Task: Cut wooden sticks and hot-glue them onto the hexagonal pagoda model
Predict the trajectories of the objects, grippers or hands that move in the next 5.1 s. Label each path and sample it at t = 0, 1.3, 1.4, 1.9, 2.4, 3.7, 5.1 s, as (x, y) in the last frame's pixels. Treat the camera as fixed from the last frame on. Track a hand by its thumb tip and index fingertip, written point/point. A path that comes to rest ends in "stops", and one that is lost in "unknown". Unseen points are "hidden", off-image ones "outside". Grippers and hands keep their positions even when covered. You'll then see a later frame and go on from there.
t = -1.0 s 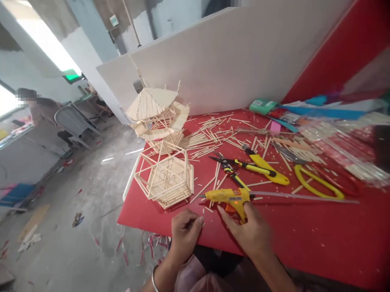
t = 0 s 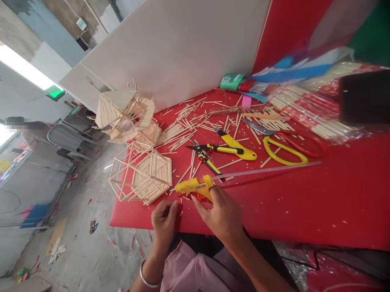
yellow hot glue gun: (198, 187) (201, 187) (201, 187) (200, 187) (201, 188) (205, 189) (197, 201)
left hand: (176, 201)/(179, 208) (171, 211)/(176, 217) (171, 212)/(177, 217) (170, 208)/(174, 215) (171, 207)/(175, 214) (172, 206)/(176, 212) (148, 213)/(155, 220)
right hand: (196, 193)/(204, 183) (192, 197)/(209, 193) (191, 197)/(209, 195) (190, 198)/(208, 195) (190, 198)/(206, 193) (197, 201)/(214, 189) (161, 204)/(165, 200)

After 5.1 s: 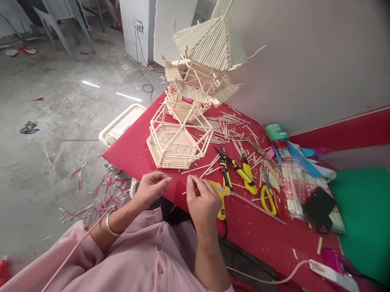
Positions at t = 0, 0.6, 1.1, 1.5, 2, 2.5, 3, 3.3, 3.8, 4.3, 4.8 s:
thin wooden stick: hidden (179, 171) (180, 170) (179, 169) (179, 169) (180, 168) (180, 170) (183, 170) (183, 171) (170, 175) hidden
left hand: (174, 177)/(168, 184) (179, 172)/(177, 174) (181, 168)/(176, 175) (182, 168)/(178, 174) (183, 167)/(178, 174) (183, 168)/(179, 173) (183, 167)/(179, 176) (184, 169)/(179, 176) (183, 175)/(175, 174) (167, 177)/(162, 169) (167, 178)/(161, 168)
right hand: (191, 178)/(189, 176) (190, 167)/(188, 166) (189, 166)/(187, 164) (189, 166)/(186, 165) (188, 165)/(185, 166) (188, 166)/(185, 165) (193, 168)/(190, 166) (192, 171)/(189, 164) (196, 173)/(193, 155) (183, 191)/(176, 172) (181, 201)/(173, 189)

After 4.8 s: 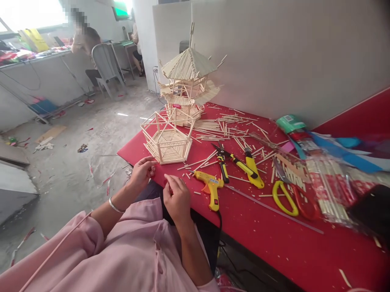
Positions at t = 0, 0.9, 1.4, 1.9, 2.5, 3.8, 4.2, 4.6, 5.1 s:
left hand: (158, 163)/(155, 158) (156, 148)/(152, 152) (155, 147)/(154, 152) (153, 148)/(151, 153) (150, 150)/(149, 152) (150, 145)/(150, 154) (155, 149)/(153, 156) (162, 151)/(159, 159) (158, 160)/(161, 158)
right hand: (170, 183)/(163, 173) (159, 170)/(155, 166) (158, 172)/(154, 169) (159, 167)/(155, 164) (162, 163)/(161, 160) (162, 161)/(162, 157) (159, 153)/(159, 154) (167, 153)/(166, 155) (169, 154)/(168, 155)

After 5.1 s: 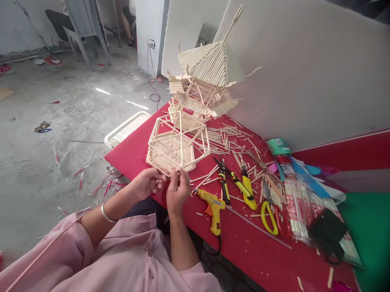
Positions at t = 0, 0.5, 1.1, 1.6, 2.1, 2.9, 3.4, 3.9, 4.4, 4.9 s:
left hand: (162, 177)/(165, 174) (172, 177)/(168, 179) (166, 179)/(163, 181) (154, 164)/(149, 171) (149, 157)/(145, 167) (153, 159)/(151, 165) (156, 158)/(151, 168) (162, 168)/(157, 175) stops
right hand: (175, 171)/(173, 170) (176, 173)/(174, 169) (175, 172)/(174, 169) (176, 172)/(174, 168) (178, 179)/(182, 173) (171, 180)/(170, 180) (168, 178)/(166, 181) (165, 169)/(162, 169) (162, 166)/(159, 169) (163, 168)/(162, 171)

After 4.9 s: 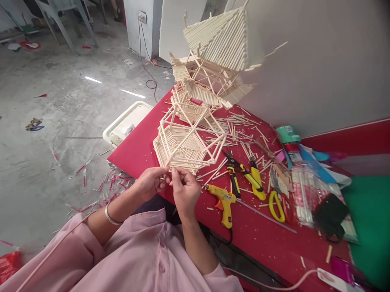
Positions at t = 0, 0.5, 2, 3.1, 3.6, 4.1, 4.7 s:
thin wooden stick: hidden hidden (183, 184) (180, 173) stops
left hand: (171, 169)/(169, 176) (170, 166)/(168, 174) (174, 184)/(174, 179) (171, 172)/(167, 181) (174, 168)/(171, 172) (173, 170)/(169, 171) (173, 172)/(171, 177)
right hand: (174, 169)/(172, 171) (173, 182)/(171, 192) (197, 181)/(190, 192) (194, 176)/(188, 180) (193, 168)/(185, 175) (191, 170)/(184, 171) (189, 171)/(183, 178)

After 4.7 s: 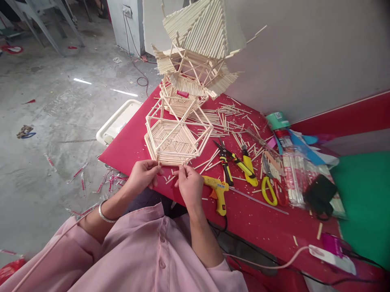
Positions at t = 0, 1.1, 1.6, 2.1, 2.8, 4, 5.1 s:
left hand: (164, 167)/(162, 172) (162, 167)/(157, 174) (159, 168)/(157, 175) (160, 167)/(157, 175) (160, 172)/(150, 184) (170, 176)/(170, 179) (200, 162)/(200, 164)
right hand: (180, 164)/(175, 172) (184, 166)/(182, 167) (181, 175)/(178, 176) (170, 173)/(171, 171) (166, 168)/(161, 160) (191, 185)/(188, 188) (230, 205)/(231, 200)

